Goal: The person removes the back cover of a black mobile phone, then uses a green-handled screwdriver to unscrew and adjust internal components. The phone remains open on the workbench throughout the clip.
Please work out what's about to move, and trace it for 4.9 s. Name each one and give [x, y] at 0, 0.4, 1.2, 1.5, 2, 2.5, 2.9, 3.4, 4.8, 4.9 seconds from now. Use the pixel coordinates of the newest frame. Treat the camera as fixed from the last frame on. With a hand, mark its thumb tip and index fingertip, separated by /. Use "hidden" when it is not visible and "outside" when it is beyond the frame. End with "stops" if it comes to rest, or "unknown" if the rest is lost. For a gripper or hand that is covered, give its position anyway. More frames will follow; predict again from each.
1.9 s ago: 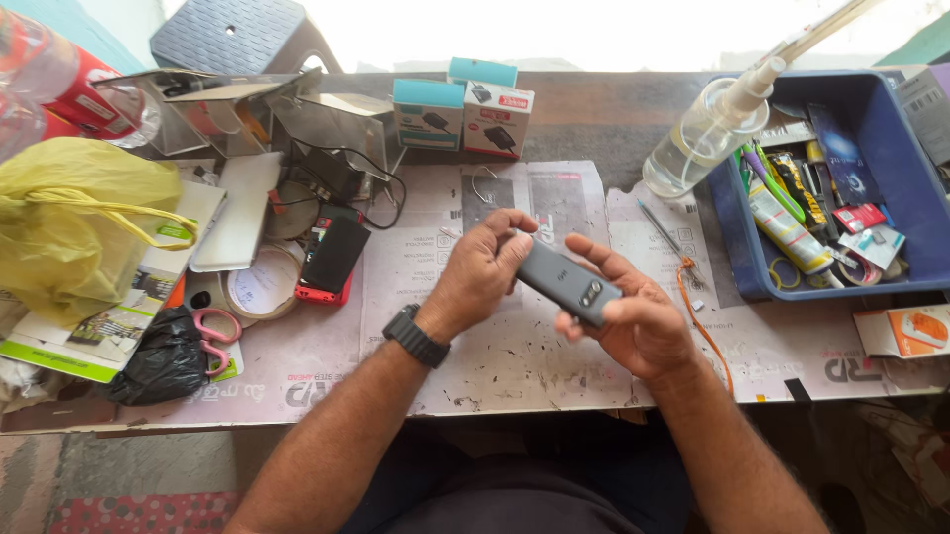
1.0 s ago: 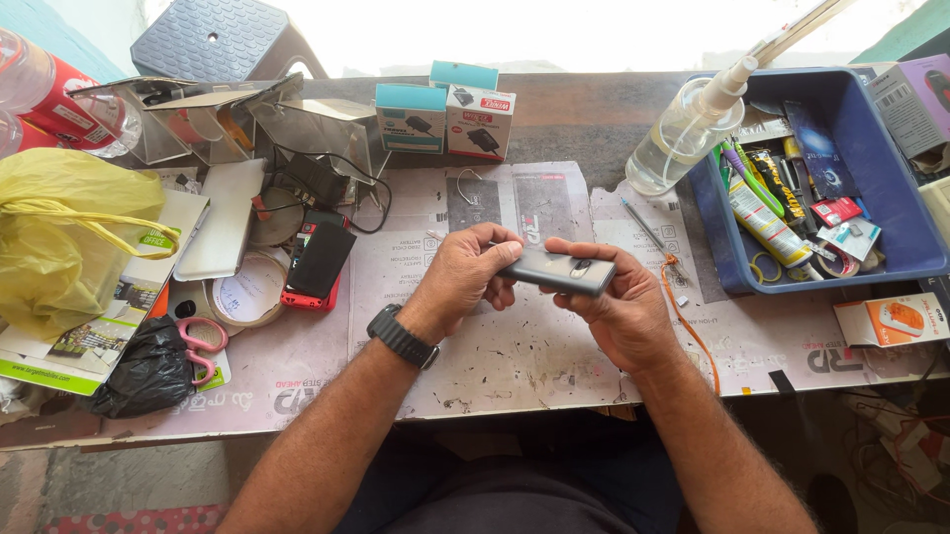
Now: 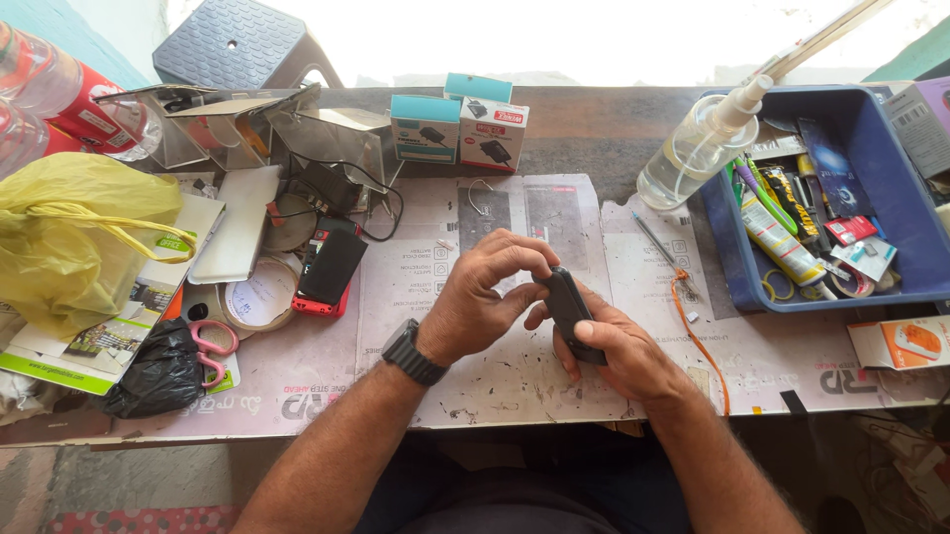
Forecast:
black mobile phone: [572, 316] [567, 318] [580, 320] [580, 317] [576, 320] [552, 313] [545, 314] [552, 285] [564, 288] [567, 287]
gray phone back cover: [572, 316] [567, 318] [583, 318] hidden hidden hidden [545, 314] [552, 285] [564, 288] [567, 287]
left hand: [550, 295]/[548, 280] [552, 305]/[553, 283] [555, 321]/[563, 274] [552, 299]/[556, 280] [555, 304]/[560, 271] [559, 345]/[580, 299] [555, 317]/[550, 267] [536, 265]/[531, 233] [535, 271]/[549, 269] [534, 273]/[553, 268]
right hand: [586, 323]/[539, 283] [583, 327]/[539, 281] [600, 290]/[565, 295] [582, 296]/[546, 320] [585, 295]/[553, 327] [554, 336]/[543, 306] [551, 348]/[541, 301] [584, 315]/[563, 278] [626, 281]/[599, 241] [630, 279]/[603, 240]

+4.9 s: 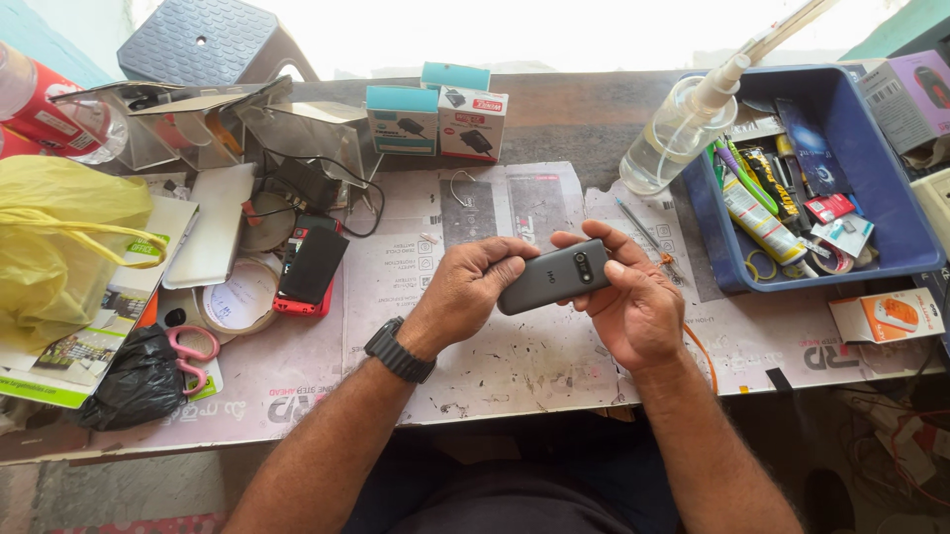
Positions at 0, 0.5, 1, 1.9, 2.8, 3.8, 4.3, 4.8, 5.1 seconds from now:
black mobile phone: [554, 276] [561, 277] [560, 281] [561, 273] [552, 273] [567, 249] [564, 267] [556, 282] [562, 290]
gray phone back cover: [554, 276] [561, 277] [560, 281] [561, 270] hidden [567, 249] [564, 267] [556, 282] [562, 293]
left hand: [520, 263]/[539, 257] [523, 264]/[541, 259] [533, 279]/[542, 264] [551, 297]/[556, 267] [520, 247]/[541, 268] [515, 241]/[534, 254] [524, 252]/[537, 232] [546, 285]/[536, 254] [547, 288]/[539, 273]
right hand: [616, 265]/[588, 227] [593, 293]/[593, 216] [608, 281]/[586, 223] [613, 275]/[595, 233] [605, 283]/[594, 220] [605, 262]/[604, 235] [611, 262]/[560, 255] [583, 322]/[557, 266] [586, 322]/[560, 271]

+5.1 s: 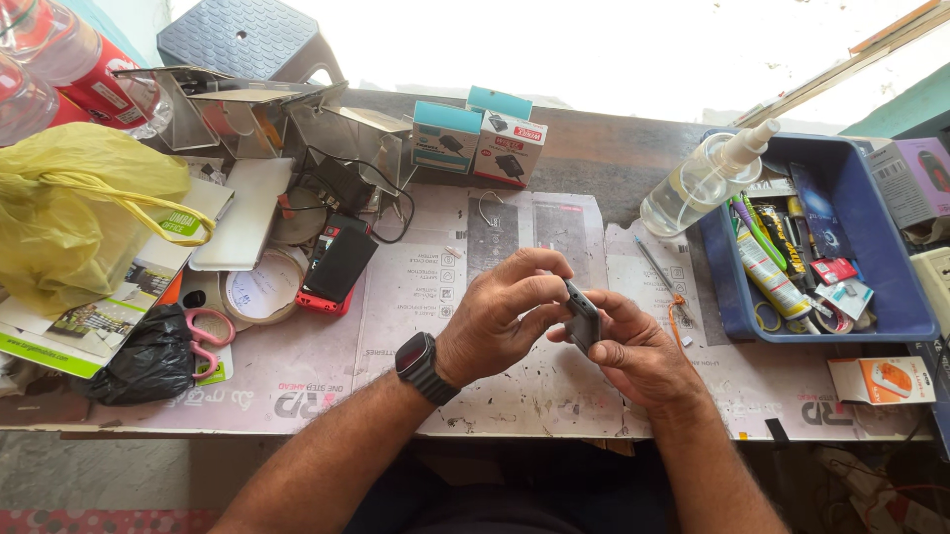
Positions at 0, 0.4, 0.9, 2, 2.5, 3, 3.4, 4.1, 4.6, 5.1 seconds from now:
black mobile phone: [582, 317] [579, 321] [574, 315] [565, 315] [571, 308] [567, 310] [561, 312] [563, 310] [561, 311] [583, 298]
gray phone back cover: [582, 320] [580, 321] [578, 316] [568, 319] [574, 314] [565, 323] [562, 324] [573, 321] [570, 319] [574, 334]
left hand: [570, 314]/[566, 298] [569, 314]/[568, 299] [573, 328]/[550, 282] [573, 328]/[540, 282] [568, 320]/[547, 272] [567, 316]/[540, 274] [561, 321]/[534, 280] [572, 304]/[535, 272] [572, 292]/[535, 271] [563, 289]/[546, 271]
right hand: [600, 352]/[579, 299] [597, 351]/[577, 297] [598, 325]/[567, 281] [589, 318]/[562, 286] [594, 306]/[572, 274] [591, 305]/[565, 276] [585, 307]/[557, 282] [584, 306]/[559, 276] [576, 317]/[562, 280] [618, 291]/[576, 273]

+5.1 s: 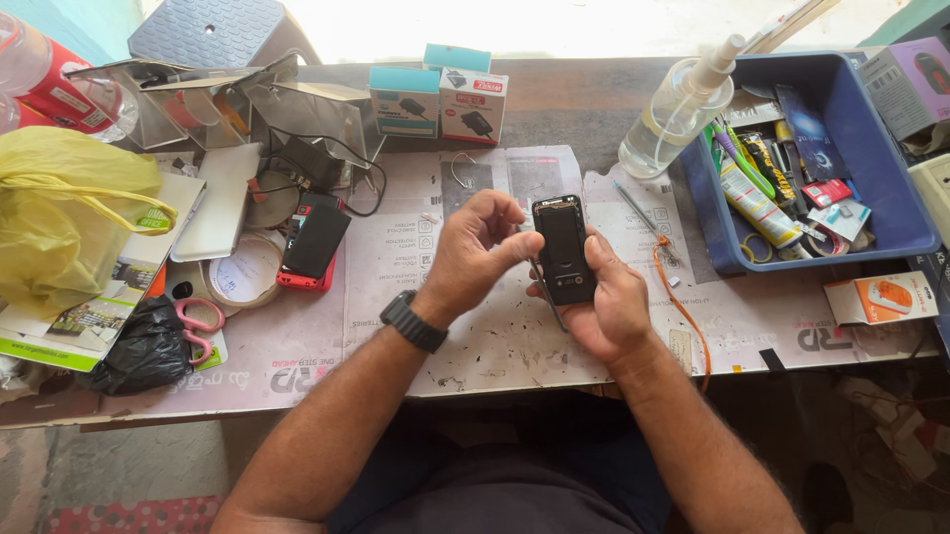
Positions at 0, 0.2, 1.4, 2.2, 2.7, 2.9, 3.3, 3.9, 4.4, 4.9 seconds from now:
black mobile phone: [564, 249] [561, 256] [559, 258] [541, 263] [520, 240] [518, 237] [420, 169] [379, 158] [358, 157] [395, 165]
gray phone back cover: [542, 280] [519, 268] [453, 257] [417, 260] [417, 260] [417, 260] [417, 260] [418, 268] [437, 256] [392, 277]
left hand: [538, 240]/[522, 225] [497, 211]/[497, 205] [447, 203]/[446, 196] [527, 246]/[558, 249] [497, 203]/[540, 231] [490, 196]/[538, 228] [388, 147]/[444, 146] [338, 140]/[397, 124] [321, 148]/[379, 119] [361, 154]/[414, 132]
right hand: [597, 238]/[556, 225] [592, 237]/[547, 226] [568, 278]/[568, 236] [553, 250]/[556, 201] [534, 243]/[546, 226] [530, 245]/[538, 231] [475, 302]/[475, 265] [487, 251]/[436, 242] [470, 248]/[453, 225] [470, 246]/[480, 223]

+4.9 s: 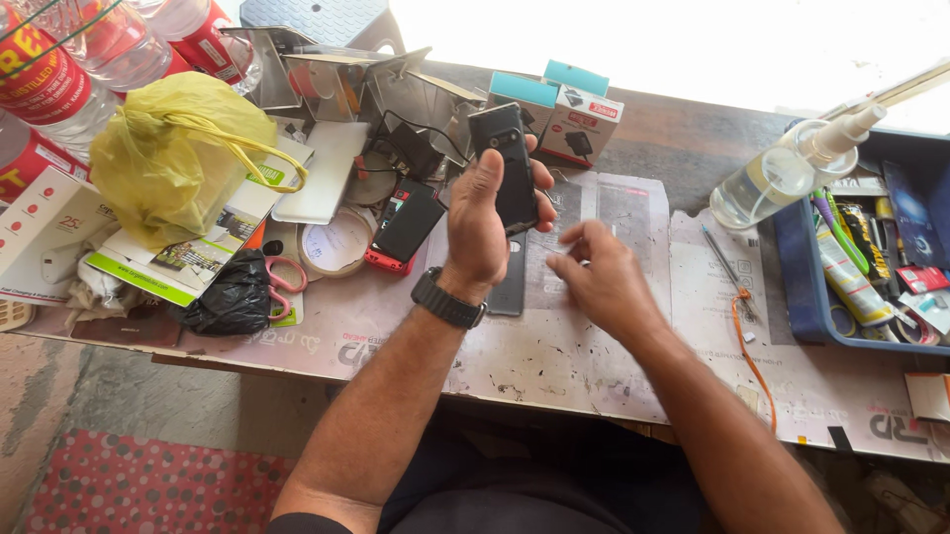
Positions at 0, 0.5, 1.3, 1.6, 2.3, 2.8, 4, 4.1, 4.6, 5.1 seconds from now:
black mobile phone: [506, 169] [471, 156] [506, 168] [546, 206] [600, 276] [599, 282] [587, 268] stops
green and purple toothbrush: [839, 233] [839, 233] [839, 233] [839, 233] [839, 233] [839, 233] hidden hidden outside [716, 329]
thin lime-green screwdriver: hidden hidden hidden hidden hidden hidden hidden hidden outside [749, 357]
left hand: [481, 153]/[529, 141] [441, 139]/[492, 123] [467, 144]/[537, 147] [511, 156]/[577, 181] [608, 260]/[622, 272] [584, 222]/[625, 268] [585, 227]/[605, 259] [589, 230]/[605, 260] [590, 233]/[607, 262] [597, 244]/[601, 266]
right hand: [547, 260]/[560, 240] [502, 277]/[500, 258] [501, 332]/[492, 289] [516, 337]/[520, 325] [624, 334]/[638, 330] [636, 329]/[650, 325] [820, 198]/[838, 189] [810, 203]/[835, 196] [921, 219]/[906, 221] [782, 302]/[794, 311]

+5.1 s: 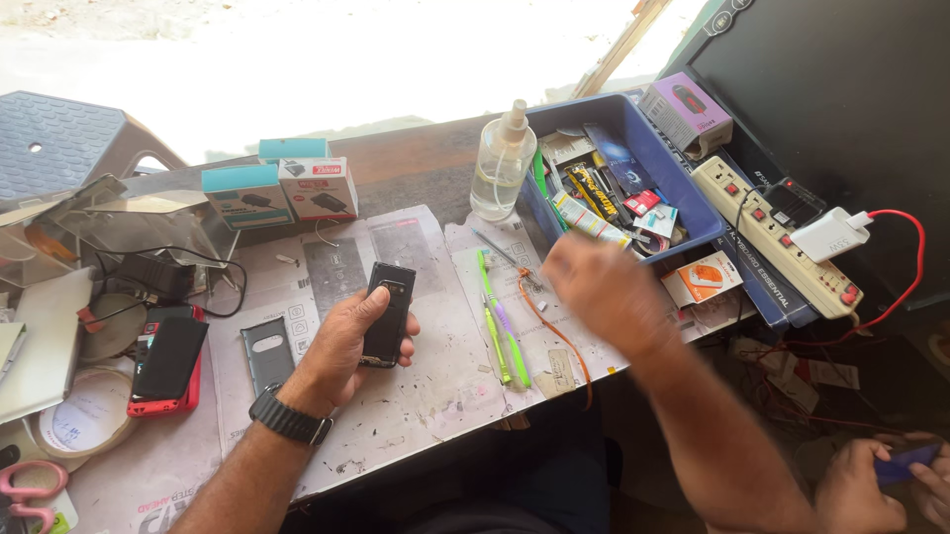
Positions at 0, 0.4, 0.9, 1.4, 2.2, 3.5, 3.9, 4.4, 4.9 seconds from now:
black mobile phone: [386, 314] [386, 320] [401, 337] [445, 355] [444, 353] [379, 301] [352, 292] [237, 286] [295, 353]
dark green-handled screwdriver: hidden hidden [564, 252] [525, 319] [521, 323] hidden hidden hidden hidden
thick green pen-shaped tool: [542, 181] [542, 181] [542, 181] [542, 181] [601, 148] [484, 312] stops
left hand: [379, 287]/[400, 302] [394, 306]/[404, 307] [412, 321]/[424, 315] [449, 340]/[473, 340] [450, 338]/[475, 342] [366, 279]/[393, 271] [332, 267]/[366, 262] [182, 273]/[247, 259] [292, 328]/[317, 329]
right hand: [545, 269]/[559, 271] [568, 220]/[558, 202] [553, 269]/[567, 266] [523, 304]/[529, 276] [590, 130]/[582, 133] [493, 326]/[515, 291] [503, 327]/[517, 299] [529, 322]/[532, 304] [533, 329]/[535, 311]

